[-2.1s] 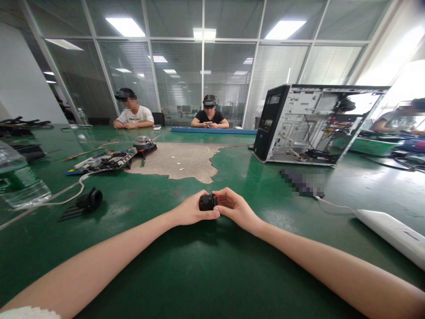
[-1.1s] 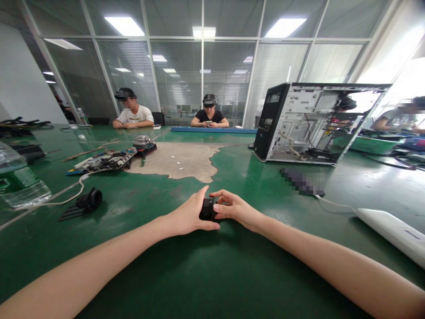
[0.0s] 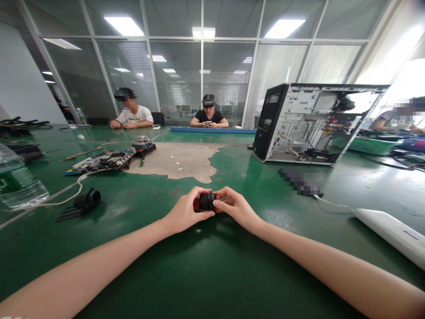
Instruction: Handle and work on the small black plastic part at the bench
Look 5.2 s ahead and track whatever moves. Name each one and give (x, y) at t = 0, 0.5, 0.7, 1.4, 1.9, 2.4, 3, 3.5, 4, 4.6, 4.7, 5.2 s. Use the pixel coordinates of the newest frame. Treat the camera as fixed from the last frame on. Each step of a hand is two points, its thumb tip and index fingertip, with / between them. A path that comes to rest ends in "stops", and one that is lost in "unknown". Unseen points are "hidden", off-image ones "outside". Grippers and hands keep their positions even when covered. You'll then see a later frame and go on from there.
right hand: (214, 203)/(214, 198) (214, 209)/(213, 199) (213, 206)/(214, 200) (213, 206)/(214, 201) (214, 207)/(214, 200) (213, 209)/(214, 199) (213, 207)/(216, 199) (213, 208)/(214, 200) (213, 212)/(213, 199) (214, 207)/(215, 198) stops

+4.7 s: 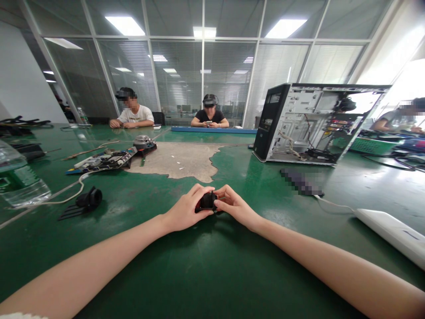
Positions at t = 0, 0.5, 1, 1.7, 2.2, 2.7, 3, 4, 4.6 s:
right hand: (216, 202)/(216, 196) (216, 203)/(216, 197) (216, 203)/(216, 197) (215, 202)/(215, 196) (215, 204)/(215, 196) (215, 203)/(215, 197) (215, 205)/(217, 198) (215, 209)/(215, 199) (216, 211)/(216, 199)

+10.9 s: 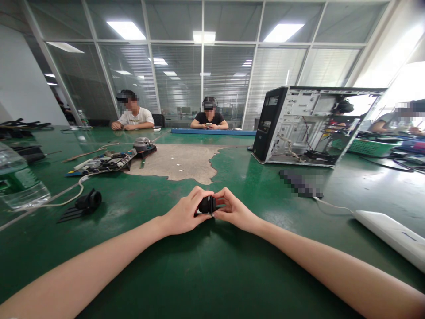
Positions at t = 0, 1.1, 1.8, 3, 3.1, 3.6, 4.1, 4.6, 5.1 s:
right hand: (214, 215)/(216, 202) (214, 210)/(215, 200) (215, 214)/(216, 201) (215, 216)/(217, 201) (215, 214)/(217, 201) (214, 213)/(215, 201) (214, 210)/(214, 199) (214, 205)/(213, 197) (215, 205)/(216, 200)

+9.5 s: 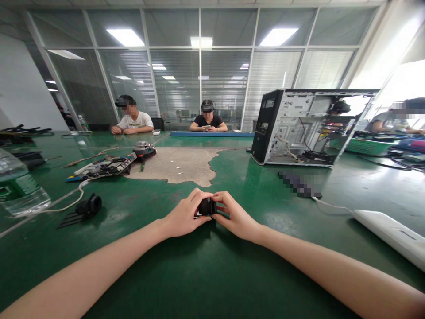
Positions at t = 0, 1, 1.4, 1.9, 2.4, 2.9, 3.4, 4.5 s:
left hand: (210, 218)/(215, 197) (208, 221)/(216, 204) (209, 218)/(213, 197) (208, 208)/(208, 192) (211, 221)/(211, 201) (210, 218)/(213, 197) (207, 217)/(211, 205) (212, 218)/(211, 195)
right hand: (215, 217)/(211, 204) (210, 224)/(209, 202) (212, 206)/(208, 199) (213, 211)/(213, 204) (209, 218)/(209, 204) (211, 210)/(212, 199) (211, 216)/(213, 201) (211, 215)/(210, 202)

